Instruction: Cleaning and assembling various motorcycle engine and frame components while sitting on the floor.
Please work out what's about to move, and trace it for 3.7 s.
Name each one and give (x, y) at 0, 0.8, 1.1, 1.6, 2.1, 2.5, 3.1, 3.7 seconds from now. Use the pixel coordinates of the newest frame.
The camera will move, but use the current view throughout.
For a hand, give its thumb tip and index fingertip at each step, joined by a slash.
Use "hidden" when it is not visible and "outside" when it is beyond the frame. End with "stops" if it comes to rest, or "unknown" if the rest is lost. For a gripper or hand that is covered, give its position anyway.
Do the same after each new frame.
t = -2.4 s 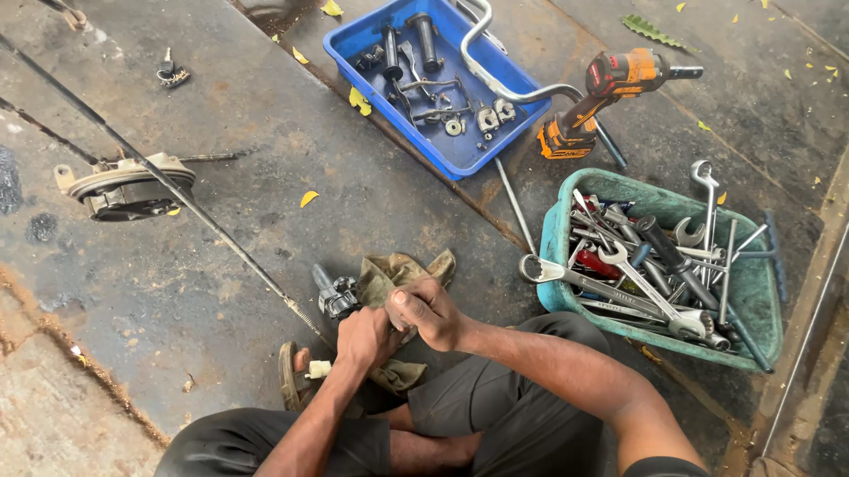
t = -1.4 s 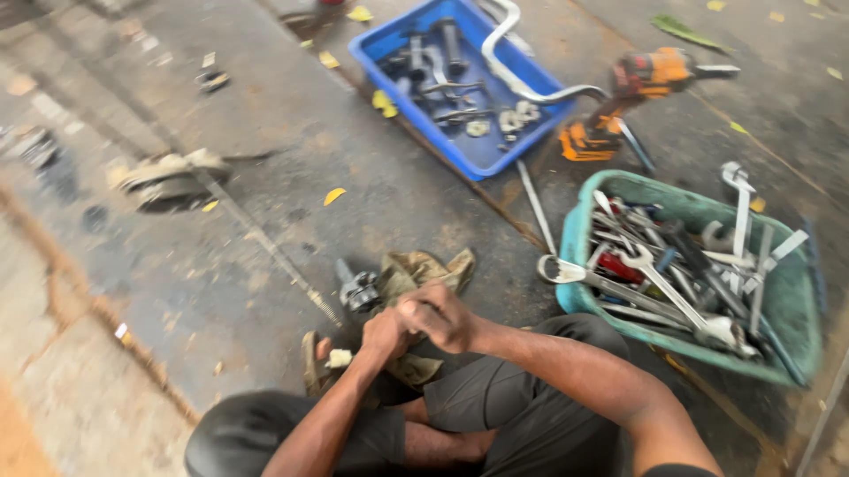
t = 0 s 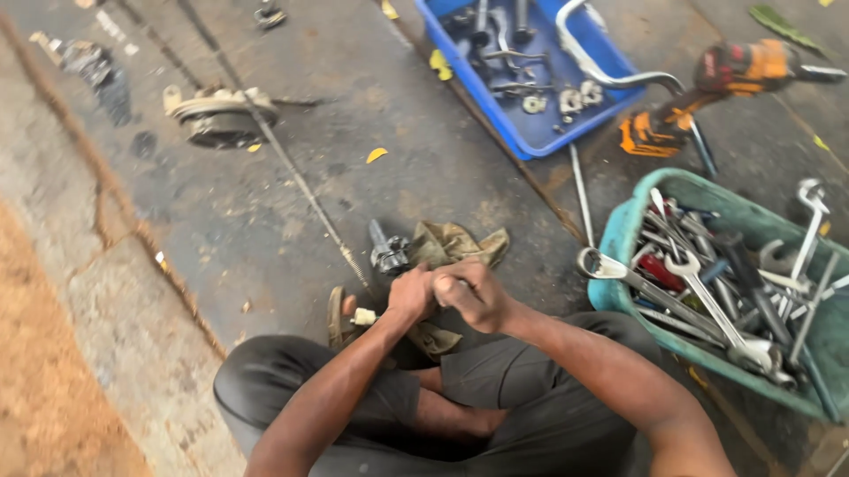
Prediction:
chrome sliding T-handle wrench: hidden (449, 304) (445, 306) (438, 311) (424, 322) stops
left hand: (435, 294)/(434, 286) (427, 309)/(426, 300) (434, 315)/(428, 303) (436, 305)/(432, 288) (430, 268)/(421, 256) (434, 255)/(408, 236) stops
right hand: (445, 281)/(447, 304) (442, 292)/(449, 313) (436, 307)/(454, 327) (435, 374)/(463, 364) outside/(443, 447) outside/(436, 453) outside/(441, 450) (428, 474)/(438, 450)

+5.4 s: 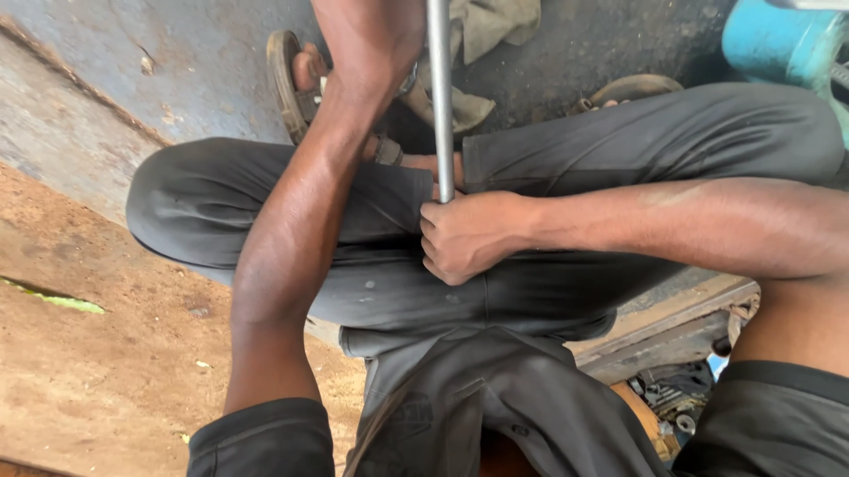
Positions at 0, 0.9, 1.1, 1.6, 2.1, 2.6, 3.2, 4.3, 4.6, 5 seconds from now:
chrome sliding T-handle wrench: (440, 86) (407, 72) (382, 75) outside outside outside outside outside outside outside
right hand: (446, 249)/(453, 235) (432, 294)/(450, 254) (444, 321)/(443, 252) outside outside outside/(475, 67) outside/(470, 38) (439, 60)/(456, 71) (451, 87)/(436, 79) (452, 29)/outside

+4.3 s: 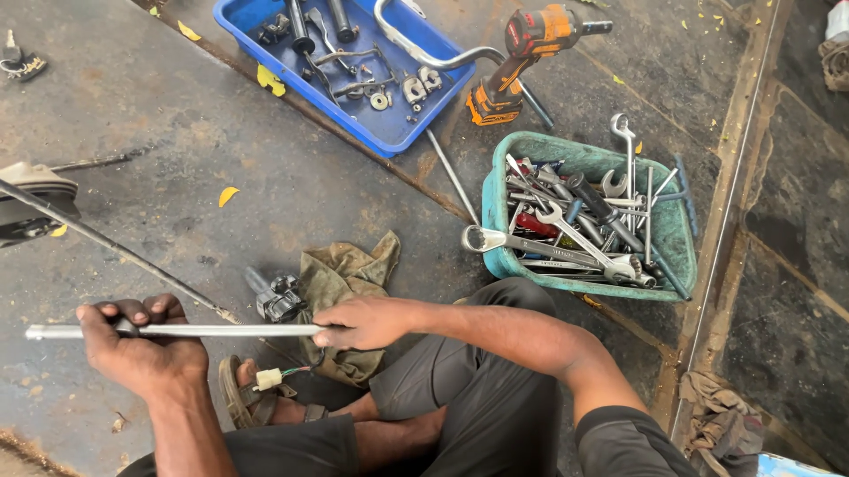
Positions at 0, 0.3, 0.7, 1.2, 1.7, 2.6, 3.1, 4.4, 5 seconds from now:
chrome sliding T-handle wrench: (183, 330) (197, 324) (205, 302) (224, 300) (237, 288) (239, 295) (227, 294) (241, 297) (225, 291)
small dark metal socket: (127, 327) (148, 316) (216, 303) hidden hidden hidden hidden hidden hidden
left hand: (79, 312)/(108, 319) (101, 300)/(135, 308) (185, 285)/(205, 292) (200, 277)/(220, 288) (234, 265)/(260, 260) (238, 263)/(250, 271) (239, 268)/(245, 284) (216, 263)/(240, 281) (220, 265)/(244, 279)
right hand: (315, 337)/(330, 341) (328, 348)/(320, 349) (317, 321)/(310, 307) (306, 333)/(291, 336) (314, 341)/(308, 337) (314, 338)/(313, 335) (312, 336)/(309, 329) (310, 336)/(314, 328) (313, 318)/(315, 315)

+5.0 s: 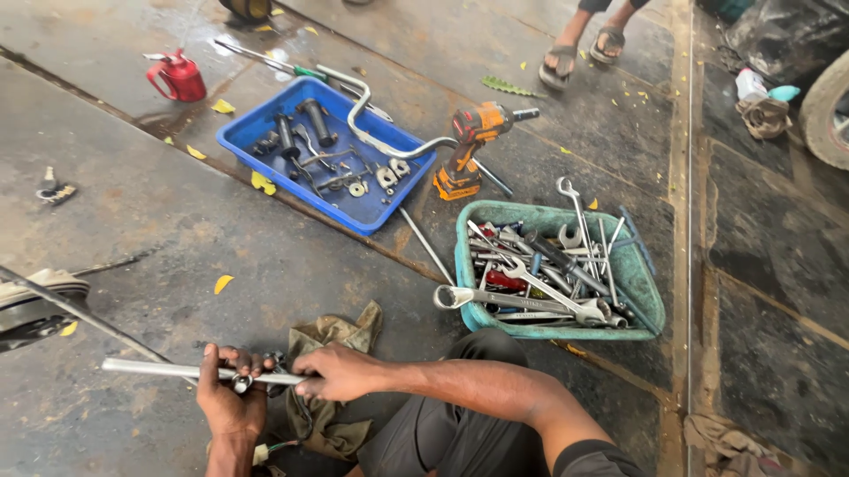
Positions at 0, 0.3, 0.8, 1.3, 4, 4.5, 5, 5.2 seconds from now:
chrome sliding T-handle wrench: (212, 374) (227, 364) (380, 241) (498, 238) (508, 260) stops
dirty olive-green rag: (329, 397) (329, 397) (329, 397) (329, 397) (415, 318) (414, 329) (416, 326) (421, 326)
left hand: (208, 349)/(231, 359) (210, 348)/(239, 347) (327, 365)/(315, 344) (332, 385)/(321, 370) unknown
right hand: (298, 392)/(300, 389) (306, 364)/(311, 362) (418, 269)/(432, 265) (526, 270)/(535, 270) (362, 346)/(358, 344) (356, 342)/(355, 338) (365, 347)/(361, 346) (383, 355)/(382, 358)

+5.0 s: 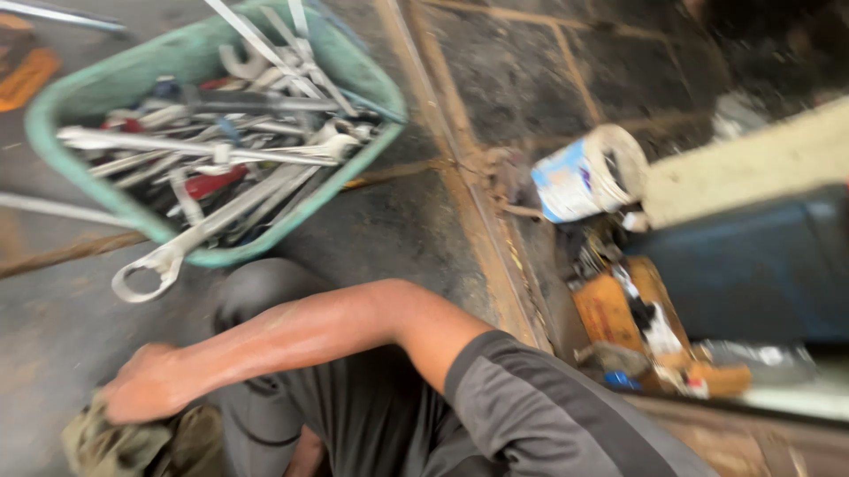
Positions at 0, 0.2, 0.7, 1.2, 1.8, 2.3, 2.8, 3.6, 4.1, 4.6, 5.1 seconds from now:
dirty olive-green rag: (126, 440) (158, 446) (169, 449) (176, 449) (166, 451) (166, 451) (166, 451) (157, 456) (156, 458) (153, 462) (148, 460)
right hand: (139, 411)/(136, 409) (172, 401)/(176, 400) (214, 391)/(205, 393) (220, 397)/(224, 388) (218, 396)/(221, 388) (220, 385)/(224, 379) stops

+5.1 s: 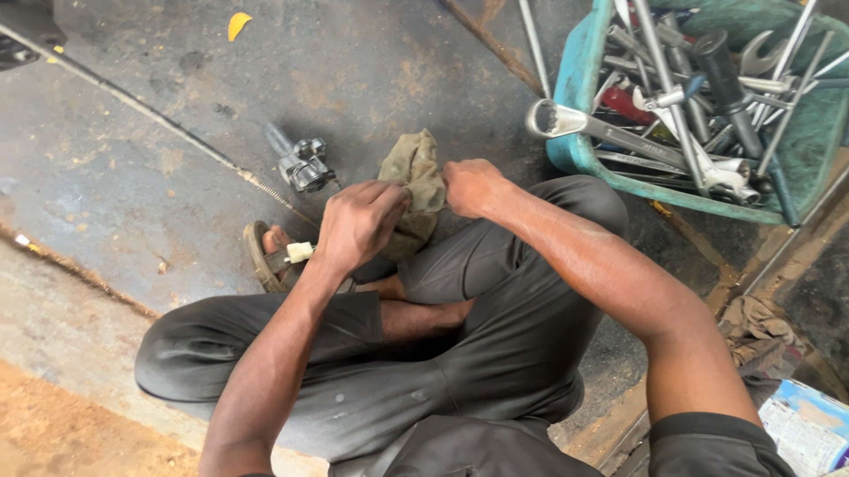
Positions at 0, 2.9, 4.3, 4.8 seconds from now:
dirty olive-green rag: (414, 186) (359, 211) (315, 107) (412, 141)
left hand: (404, 205)/(401, 197) (323, 154)/(299, 139) (337, 123)/(317, 96) (408, 116)/(403, 107)

